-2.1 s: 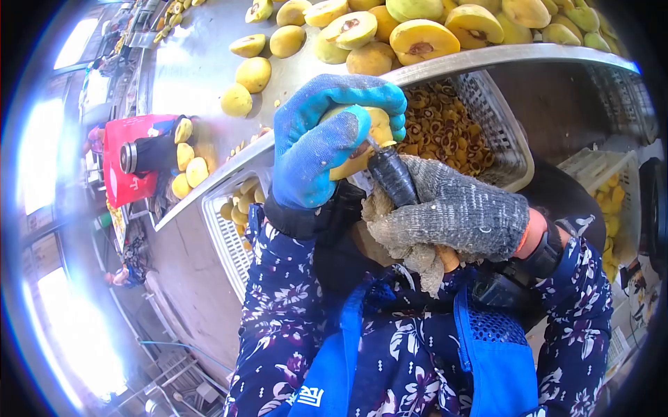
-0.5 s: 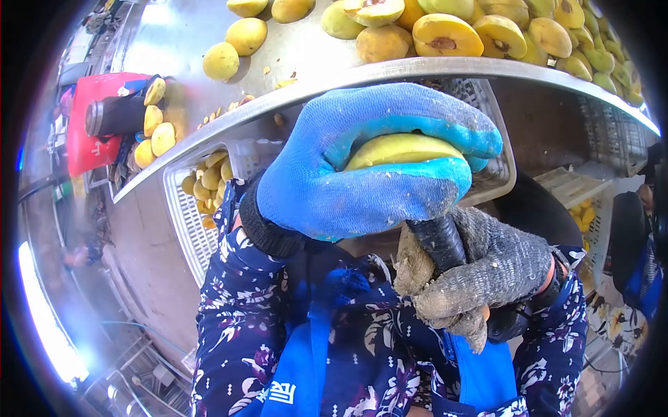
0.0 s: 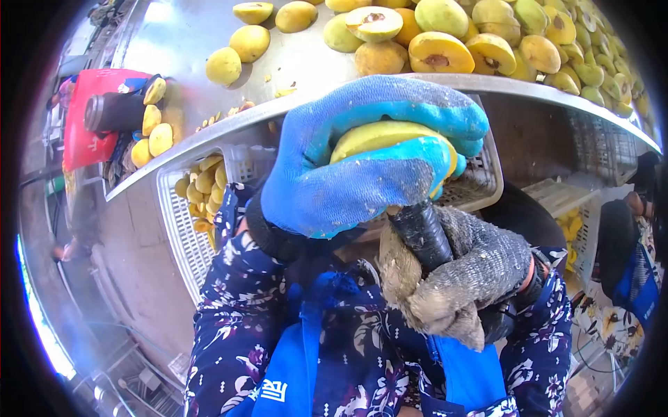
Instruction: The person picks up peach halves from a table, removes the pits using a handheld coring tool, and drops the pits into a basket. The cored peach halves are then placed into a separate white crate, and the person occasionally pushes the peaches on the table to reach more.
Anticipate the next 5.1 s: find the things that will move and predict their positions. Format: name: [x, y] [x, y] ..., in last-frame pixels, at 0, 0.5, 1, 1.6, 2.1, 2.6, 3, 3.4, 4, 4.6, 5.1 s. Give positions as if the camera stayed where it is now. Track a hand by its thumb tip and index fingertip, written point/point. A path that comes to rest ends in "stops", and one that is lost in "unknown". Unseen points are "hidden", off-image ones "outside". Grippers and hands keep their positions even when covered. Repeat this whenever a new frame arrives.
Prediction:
black-handled coring tool: [422, 234] [408, 185] [414, 157] [435, 124] [442, 125] [396, 114] [382, 120] [375, 126] [375, 124] [381, 164] [385, 167]
yellow peach half: [392, 149] [399, 127] [206, 152] hidden hidden hidden hidden hidden hidden hidden hidden
yellow peach half: [223, 67] [223, 67] [223, 67] [222, 56] [213, 61] [350, 82] [358, 91] [361, 101] [359, 98] [371, 122] [386, 124]
left hand: [428, 157]/[455, 116] [383, 78]/[421, 73] [195, 129]/[202, 99] [243, 59]/[222, 41] [185, 47]/[210, 32] [310, 32]/[360, 25] [328, 43]/[363, 37] [322, 53]/[358, 42] [329, 53]/[355, 34] [360, 80]/[388, 74] [366, 78]/[400, 76]
right hand: [421, 303]/[392, 284] [385, 224]/[394, 200] [437, 165]/[437, 157] [455, 140]/[449, 133] [461, 140]/[456, 128] [381, 143]/[398, 104] [371, 137]/[383, 117] [359, 146]/[375, 128] [353, 144]/[373, 121] [367, 200]/[374, 159] [372, 202]/[376, 163]

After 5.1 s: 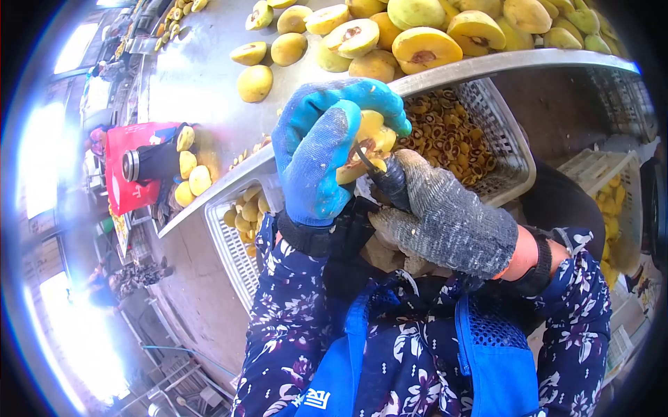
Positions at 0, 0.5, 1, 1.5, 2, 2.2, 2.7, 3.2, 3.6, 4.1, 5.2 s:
black-handled coring tool: [389, 180] [395, 185] [403, 188] [400, 187] [402, 186] [411, 207] [430, 241] [437, 164] [436, 165] [402, 158] [381, 144]
yellow peach half: [367, 144] [379, 147] [391, 144] [387, 142] [390, 142] [389, 162] [397, 200] [316, 154] hidden hidden hidden
yellow peach half: [254, 83] [254, 83] [254, 83] [254, 83] [254, 83] [254, 83] [254, 83] [254, 83] [254, 83] [251, 81] [351, 117]
left hand: [329, 111]/[371, 93] [368, 112]/[384, 110] [383, 112]/[396, 101] [383, 96]/[391, 99] [379, 91]/[399, 92] [407, 122]/[424, 124] [405, 151]/[449, 138] [329, 124]/[318, 97] [211, 166]/[196, 153] [254, 67]/[255, 61] [307, 86]/[343, 59]
right hand: [382, 216]/[381, 178] [383, 225]/[380, 185] [382, 233]/[381, 200] [375, 239]/[379, 220] [381, 229]/[373, 186] [395, 258]/[395, 239] [423, 310]/[408, 284] [439, 175]/[439, 159] [454, 167]/[452, 161] [391, 185]/[397, 163] [369, 168]/[380, 140]

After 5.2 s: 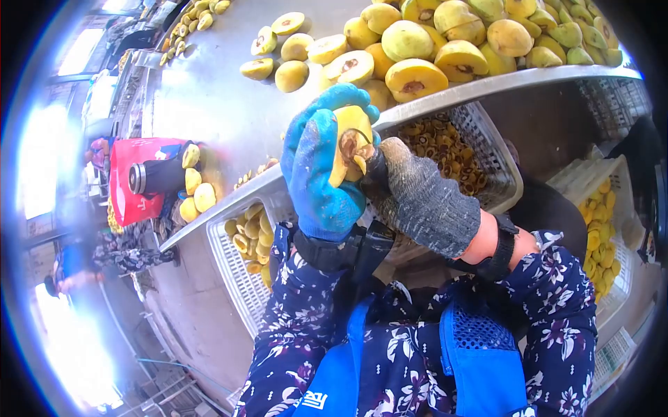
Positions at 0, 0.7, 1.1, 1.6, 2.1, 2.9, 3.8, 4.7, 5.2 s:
black-handled coring tool: [376, 167] [389, 191] [398, 213] [402, 225] [428, 204] [420, 151] [383, 147] [385, 187] [392, 208]
yellow peach half: [350, 145] [364, 153] [376, 176] [382, 183] [257, 196] hidden hidden hidden hidden
yellow peach half: [350, 68] [350, 68] [350, 68] [350, 68] [350, 68] [363, 68] [345, 131] [358, 160] [367, 171]
left hand: [314, 119]/[343, 94] [357, 138]/[376, 110] [395, 162]/[411, 149] [371, 149]/[418, 147] [255, 179]/[261, 163] [373, 72]/[357, 52] [291, 103]/[339, 77] [322, 121]/[367, 113] [365, 147]/[396, 143]
right hand: [365, 188]/[375, 164] [381, 218]/[376, 186] [389, 256]/[377, 222] [404, 269]/[391, 265] [439, 200]/[436, 194] [414, 174]/[416, 154] [374, 170]/[378, 138] [371, 215]/[373, 173] [382, 250]/[376, 225]

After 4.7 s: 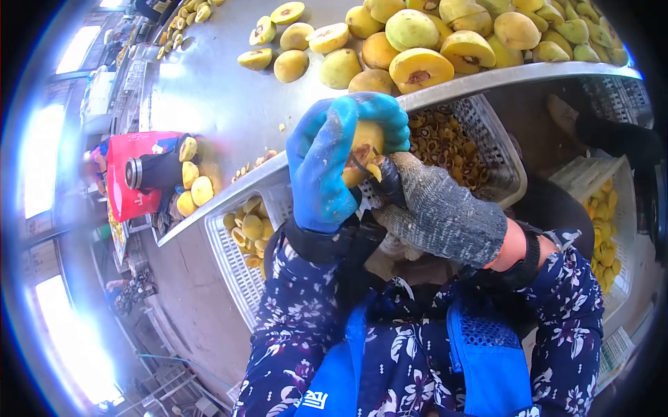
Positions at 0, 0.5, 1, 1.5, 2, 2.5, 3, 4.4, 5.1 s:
black-handled coring tool: [389, 179] [397, 202] [404, 209] [405, 179] [442, 177] [422, 153] [400, 134] [397, 179] [399, 195]
yellow peach half: [362, 151] [373, 163] [381, 165] [329, 166] hidden hidden hidden hidden hidden
greenish-yellow peach half: [340, 69] [340, 69] [340, 69] [340, 69] [340, 69] [327, 61] [365, 111] [377, 146] [375, 147]
left hand: [324, 108]/[372, 101] [371, 137]/[402, 133] [323, 111]/[420, 123] [281, 112]/[338, 115] [313, 108]/[299, 64] [330, 83]/[333, 45] [324, 109]/[364, 65] [357, 119]/[387, 100] [384, 140]/[393, 117]
right hand: [375, 209]/[377, 165] [387, 246]/[380, 220] [401, 262]/[386, 252] [423, 184]/[421, 176] [454, 178]/[452, 176] [423, 170]/[422, 156] [387, 165]/[393, 123] [383, 213]/[381, 175] [386, 237]/[382, 194]

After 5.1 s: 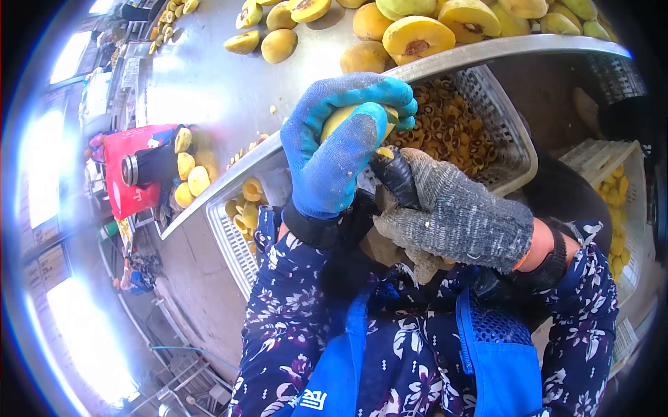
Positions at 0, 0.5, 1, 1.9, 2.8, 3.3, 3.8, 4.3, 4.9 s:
black-handled coring tool: [396, 177] [398, 189] [398, 206] [424, 149] [415, 127] [379, 126] [371, 129] [380, 151] [379, 145]
greenish-yellow peach half: [360, 123] [358, 129] [367, 154] [253, 207] hidden hidden hidden hidden hidden
yellow peach half: [309, 7] [309, 7] [309, 7] [309, 7] [325, 14] [294, 95] [326, 102] [344, 117] [349, 113]
left hand: [371, 115]/[382, 88] [386, 116]/[404, 106] [322, 122]/[416, 111] [241, 182]/[260, 169] [326, 11]/outside [234, 73]/[298, 46] [271, 72]/[321, 50] [295, 77]/[345, 67] [293, 87]/[342, 62]
right hand: [381, 225]/[377, 177] [384, 235]/[374, 213] [395, 269]/[380, 258] [450, 154]/[447, 150] [412, 138]/[418, 131] [355, 157]/[364, 118] [361, 146]/[374, 131] [367, 177]/[381, 152] [368, 164]/[380, 145]

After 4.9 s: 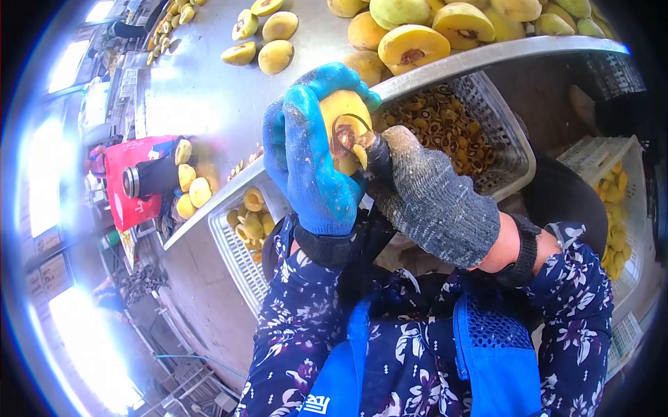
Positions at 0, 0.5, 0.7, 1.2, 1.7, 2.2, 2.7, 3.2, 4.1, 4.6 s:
black-handled coring tool: [377, 156] [382, 167] [379, 159] [371, 170] [374, 160] [373, 184] [368, 175] [363, 171] [413, 248] [398, 189]
yellow peach half: [345, 129] [357, 140] [341, 134] [347, 146] [310, 139] [330, 155] [339, 142] [353, 147] [363, 182] [344, 146]
left hand: [290, 105]/[338, 76] [307, 106]/[347, 88] [287, 103]/[335, 79] [305, 112]/[329, 88] [261, 112]/[308, 85] [291, 120]/[326, 100] [307, 119]/[327, 98] [312, 104]/[338, 95] [402, 186]/[419, 168] [290, 98]/[363, 86]
right hand: [367, 175]/[378, 157] [376, 198]/[385, 167] [370, 181]/[379, 156] [364, 198]/[375, 173] [356, 180]/[368, 156] [362, 214]/[367, 177] [357, 209]/[361, 173] [354, 206]/[351, 172] [413, 314]/[404, 286] [403, 200]/[393, 177]

